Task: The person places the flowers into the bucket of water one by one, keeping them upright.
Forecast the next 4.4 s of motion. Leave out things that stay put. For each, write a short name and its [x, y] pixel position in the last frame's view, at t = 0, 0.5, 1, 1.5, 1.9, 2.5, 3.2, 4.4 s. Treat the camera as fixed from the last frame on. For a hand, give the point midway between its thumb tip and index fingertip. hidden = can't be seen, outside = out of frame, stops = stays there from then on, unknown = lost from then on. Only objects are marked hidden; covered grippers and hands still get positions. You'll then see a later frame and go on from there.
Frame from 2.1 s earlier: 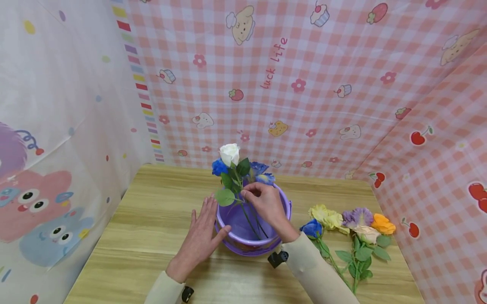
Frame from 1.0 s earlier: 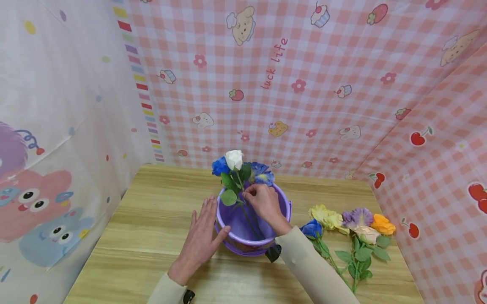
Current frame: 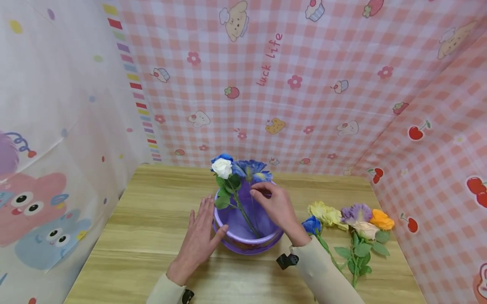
right hand: [249, 188] [266, 189] [287, 193] [307, 200] [317, 208] [324, 219] [325, 238] [324, 248]

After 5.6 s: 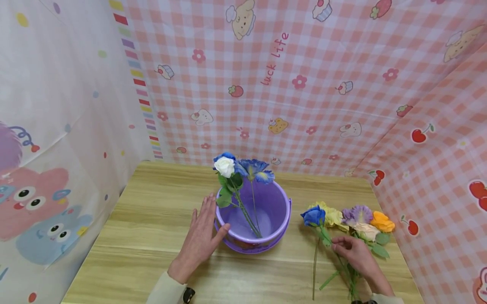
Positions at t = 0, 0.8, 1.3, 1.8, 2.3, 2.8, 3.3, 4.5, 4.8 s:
blue rose: [314, 217] [313, 202] [309, 194] [306, 185] [306, 174] [307, 160] [303, 148] [279, 134] [264, 144]
right hand: [326, 240] [322, 227] [316, 220] [312, 213] [309, 205] [306, 194] [300, 186] [276, 174] [266, 178]

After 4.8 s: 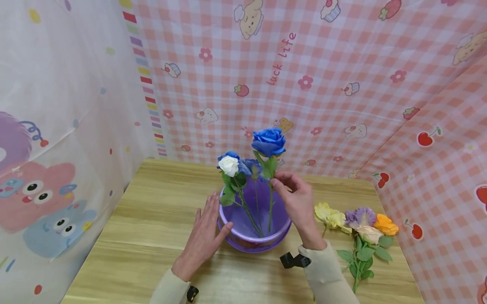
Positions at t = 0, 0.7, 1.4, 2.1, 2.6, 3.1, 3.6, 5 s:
blue rose: [269, 144] [255, 162] [251, 167] [250, 173] stops
right hand: [271, 178] [262, 189] [258, 194] [263, 194] [290, 195] [314, 201] [322, 213] [317, 234]

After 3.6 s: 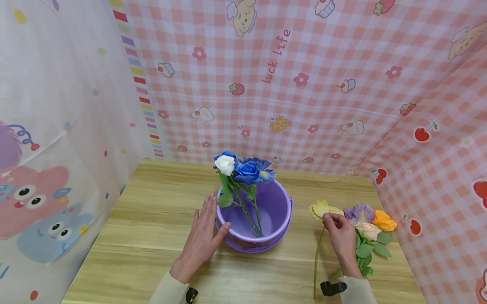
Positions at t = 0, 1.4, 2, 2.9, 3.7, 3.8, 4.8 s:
yellow flower: [325, 210] [328, 214] [329, 211] [338, 184] [339, 157] [337, 153] [323, 130]
right hand: [320, 211] [316, 232] [317, 230] [319, 209] [320, 186] [319, 183] [303, 163]

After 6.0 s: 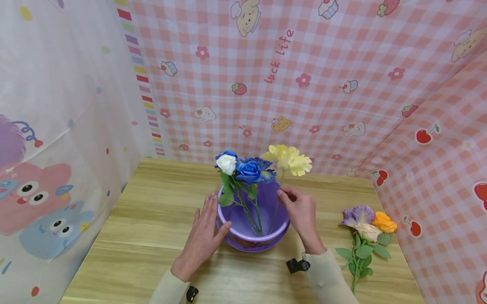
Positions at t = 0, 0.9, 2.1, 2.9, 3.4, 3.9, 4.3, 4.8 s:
yellow flower: [287, 160] [282, 177] stops
right hand: [276, 189] [279, 196] [338, 220] [355, 239] [354, 247] [350, 248] [350, 255] [347, 255]

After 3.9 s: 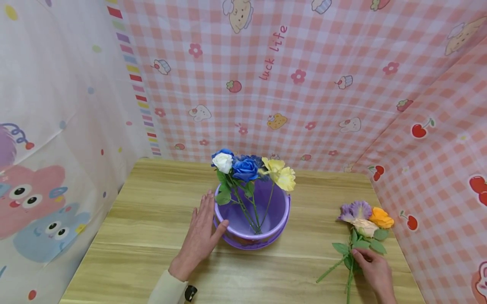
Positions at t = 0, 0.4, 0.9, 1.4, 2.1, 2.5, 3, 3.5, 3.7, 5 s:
peach rose: [365, 228] [365, 229] [362, 225] [364, 210] [374, 196] [376, 187] [376, 176] [376, 161] [375, 156] [329, 148]
right hand: [348, 244] [348, 251] [344, 251] [346, 238] [348, 222] [346, 214] [341, 205] [335, 192] [333, 187] [292, 179]

